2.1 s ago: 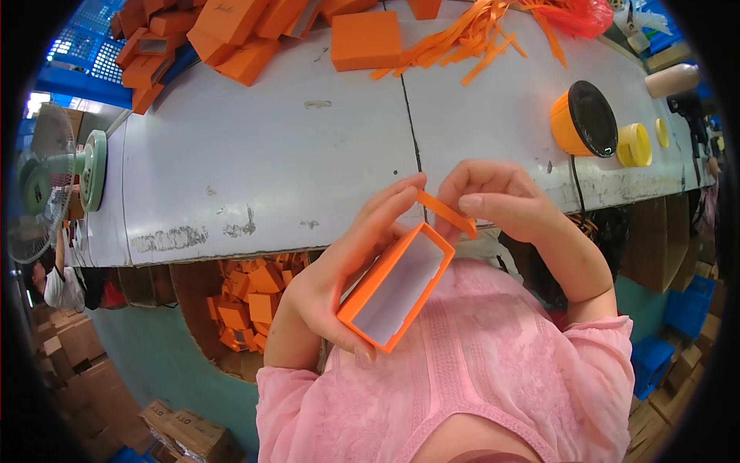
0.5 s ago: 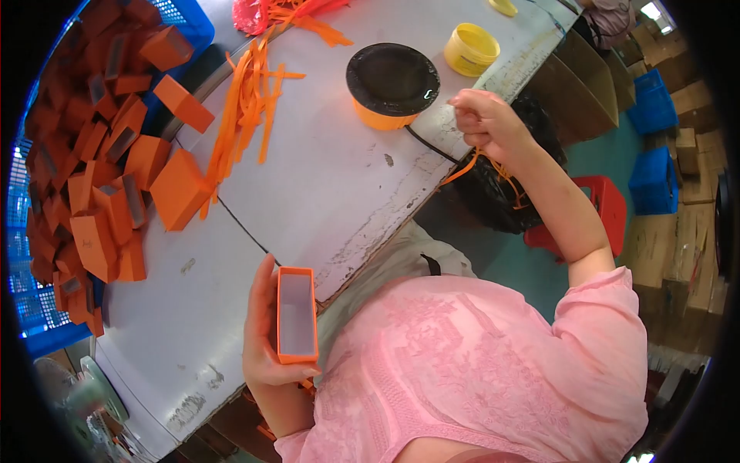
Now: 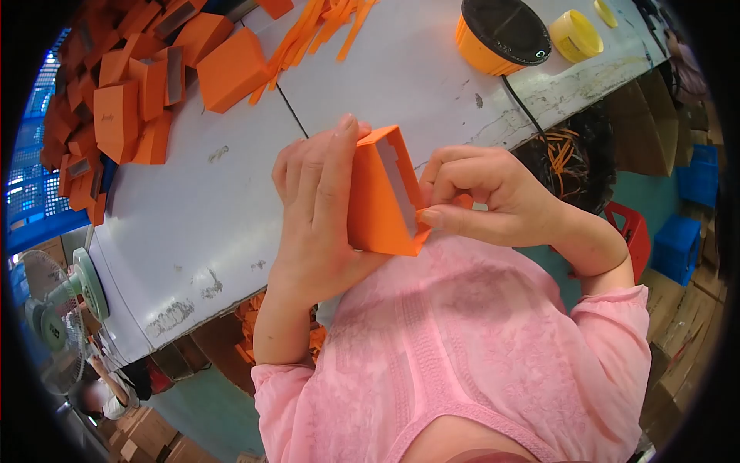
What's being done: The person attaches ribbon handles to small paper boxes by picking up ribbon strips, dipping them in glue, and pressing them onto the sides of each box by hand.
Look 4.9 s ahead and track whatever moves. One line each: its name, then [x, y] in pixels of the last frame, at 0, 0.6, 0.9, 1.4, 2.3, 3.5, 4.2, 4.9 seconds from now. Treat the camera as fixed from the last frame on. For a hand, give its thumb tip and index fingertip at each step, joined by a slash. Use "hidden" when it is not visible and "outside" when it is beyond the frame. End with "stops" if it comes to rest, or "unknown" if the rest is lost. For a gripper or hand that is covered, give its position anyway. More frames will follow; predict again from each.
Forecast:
orange paper box: [385, 193] [379, 202] [384, 202] [362, 188] [469, 166] [430, 196] [324, 190] [277, 245]
orange ribbon strip: [460, 203] [454, 202] [435, 202] [490, 148] [542, 145] [476, 215] [334, 230] [247, 248]
left hand: [413, 225]/[354, 115] [405, 229]/[355, 143] [404, 224]/[361, 135] [394, 242]/[305, 113] [470, 217]/[462, 86] [420, 222]/[435, 115] [404, 230]/[275, 157] [317, 302]/[244, 183]
right hand: [433, 217]/[446, 217] [428, 222]/[439, 217] [409, 215]/[419, 221] [566, 96]/[560, 97] [548, 62]/[550, 78] [448, 170]/[449, 164] [359, 174]/[367, 172] [360, 107]/[364, 100]

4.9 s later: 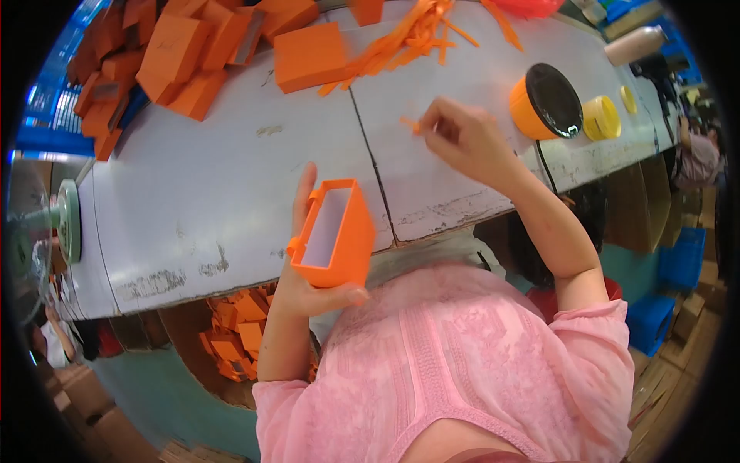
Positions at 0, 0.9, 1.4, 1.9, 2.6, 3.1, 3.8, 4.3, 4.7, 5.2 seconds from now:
orange paper box: [334, 234] [332, 231] [290, 267] [308, 256] [349, 277] [386, 281] [428, 232] [426, 227] [451, 200] [462, 208]
orange ribbon strip: [301, 229] [289, 216] [250, 260] [272, 246] [319, 249] [363, 256] [402, 201] [401, 198] [430, 214] [450, 227]
orange ribbon strip: hidden hidden hidden [440, 77] [470, 199] [442, 198] [573, 200] [568, 198] [486, 223] [496, 233]
left hand: [371, 296]/[305, 166] [351, 298]/[293, 156] [323, 332]/[251, 192] [338, 320]/[279, 182] [344, 376]/[375, 197] [411, 304]/[408, 199] [444, 310]/[422, 163] [445, 305]/[416, 160] [451, 226]/[450, 126] [462, 216]/[473, 155]
right hand: [431, 133]/[436, 129] [521, 245]/[511, 236] [391, 59]/[382, 50] [454, 122]/[452, 114] [468, 176]/[455, 179] [455, 203]/[447, 192] [588, 146]/[586, 157] [580, 140]/[587, 159] [499, 227]/[505, 229] [472, 230]/[488, 229]

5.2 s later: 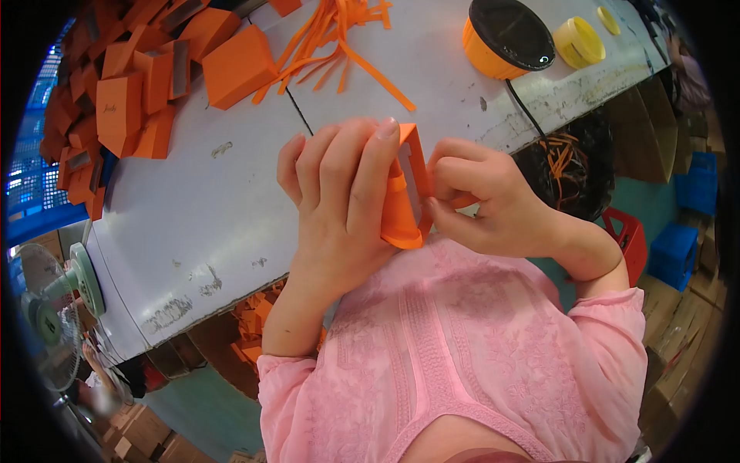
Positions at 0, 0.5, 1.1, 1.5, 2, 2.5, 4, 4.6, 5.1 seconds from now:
orange paper box: [404, 185] [403, 187] [370, 177] [428, 160] [460, 160] [455, 167] hidden hidden hidden
orange paper box: [239, 67] [239, 67] [239, 67] [239, 67] [239, 67] [239, 67] [239, 67] [273, 124] [351, 197]
orange ribbon strip: [393, 211] [398, 210] [342, 193] [403, 168] [436, 164] [431, 180] hidden hidden hidden
orange ribbon strip: [460, 203] [433, 188] [480, 162] [511, 152] [533, 146] [516, 190] hidden hidden hidden
left hand: [415, 191]/[391, 123] [397, 187]/[393, 129] [389, 209]/[334, 103] [439, 197]/[408, 80] [465, 204]/[453, 80] [463, 204]/[446, 78] [258, 280]/[178, 214] [237, 150]/[270, 88] [364, 237]/[296, 153]
right hand: [430, 205]/[449, 200] [412, 199]/[427, 202] [566, 110]/[564, 117] [574, 77]/[560, 85] [547, 67]/[547, 85] [505, 148]/[512, 168] [447, 97]/[461, 135] [444, 125]/[447, 135] [352, 227]/[354, 183]

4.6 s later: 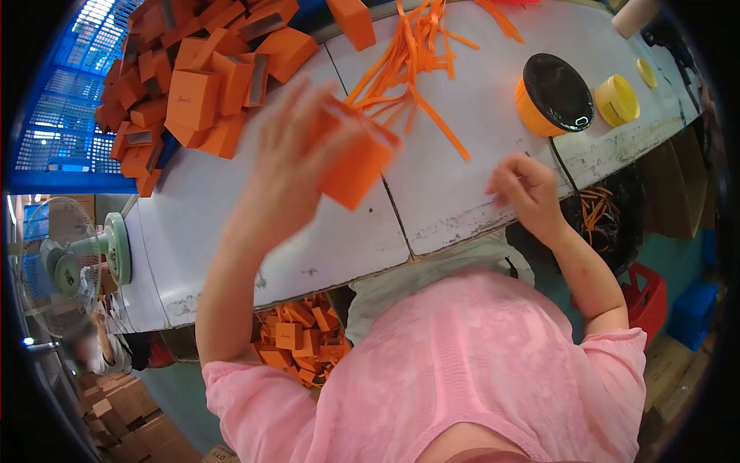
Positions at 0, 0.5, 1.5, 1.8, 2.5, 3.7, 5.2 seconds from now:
orange paper box: [350, 153] [407, 226] [397, 261] [432, 284] [435, 277] [460, 226] [499, 215]
orange ribbon strip: hidden hidden [459, 239] [447, 202] [584, 195] [501, 242] [572, 197]
left hand: [314, 168]/[356, 123] [410, 263]/[369, 182] [374, 344]/[434, 188] [404, 371]/[469, 231] [408, 354]/[475, 225] [458, 230]/[463, 174] [501, 255]/[505, 150]
right hand: [493, 176]/[493, 184] [406, 252]/[411, 215] [494, 243]/[490, 237] [451, 209]/[437, 212] [592, 132]/[590, 146] [480, 246]/[491, 245] [596, 134]/[590, 142]

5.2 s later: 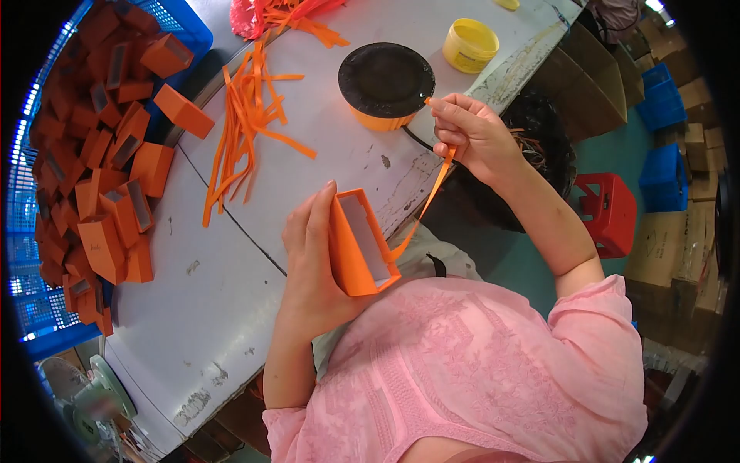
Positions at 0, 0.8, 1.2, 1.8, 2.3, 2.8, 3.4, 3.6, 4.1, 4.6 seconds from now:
orange paper box: [362, 242] [342, 246] [352, 258] [329, 281] [298, 225] [271, 306] [261, 325] [306, 341] [317, 341] [323, 334]
orange ribbon strip: [439, 179] [425, 216] [396, 261] [399, 261] [309, 324] [250, 319] [232, 308] [284, 329] [294, 335] [301, 326]
orange ribbon strip: [281, 139] [281, 139] [281, 139] [281, 139] [281, 139] [281, 139] [345, 253] [339, 278] [418, 233] [460, 165]
left hand: [386, 276]/[329, 184] [365, 272]/[298, 191] [362, 273]/[319, 205] [347, 302]/[305, 225] [310, 386]/[197, 267] [321, 352]/[236, 255] [260, 392]/[271, 247] [320, 404]/[319, 264] [325, 400]/[341, 278] [330, 394]/[345, 269]
right hand: [438, 100]/[437, 112] [418, 156]/[424, 170] [361, 232]/[378, 227] [358, 228]/[349, 225] [332, 221]/[333, 215] [276, 139]/[282, 121] [399, 280]/[397, 272] [367, 242]/[359, 234] [413, 156]/[416, 164] [434, 87]/[447, 103]

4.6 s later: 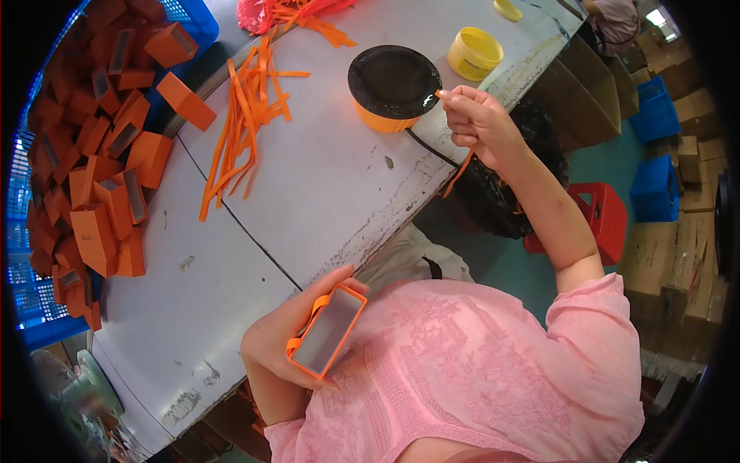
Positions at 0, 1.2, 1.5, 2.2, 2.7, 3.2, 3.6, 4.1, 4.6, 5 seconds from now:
orange paper box: [327, 332] [319, 268] [317, 272] [287, 266] [358, 232] [369, 219] [359, 228] [366, 241] [318, 282] hidden
orange ribbon strip: [304, 324] [317, 289] [316, 291] [272, 284] [341, 245] [354, 231] [345, 247] [358, 264] [309, 300] hidden
orange ribbon strip: [461, 169] [388, 256] [375, 255] [390, 211] [433, 184] [449, 183] [419, 227] [398, 249] [379, 252] hidden
left hand: [332, 395]/[352, 266] [332, 270]/[282, 216] [322, 270]/[276, 228] [323, 282]/[242, 216] [383, 259]/[329, 171] [389, 250]/[346, 157] [377, 250]/[326, 159] [372, 257]/[345, 181] [336, 292]/[282, 224] [273, 428]/[197, 403]
right hand: [443, 91]/[454, 108] [348, 277]/[357, 271] [343, 277]/[355, 265] [458, 145]/[455, 149] [454, 101]/[450, 115] [440, 99]/[452, 112] [404, 201]/[420, 210] [376, 213]/[388, 216] [325, 232]/[335, 243] [323, 182]/[350, 211]

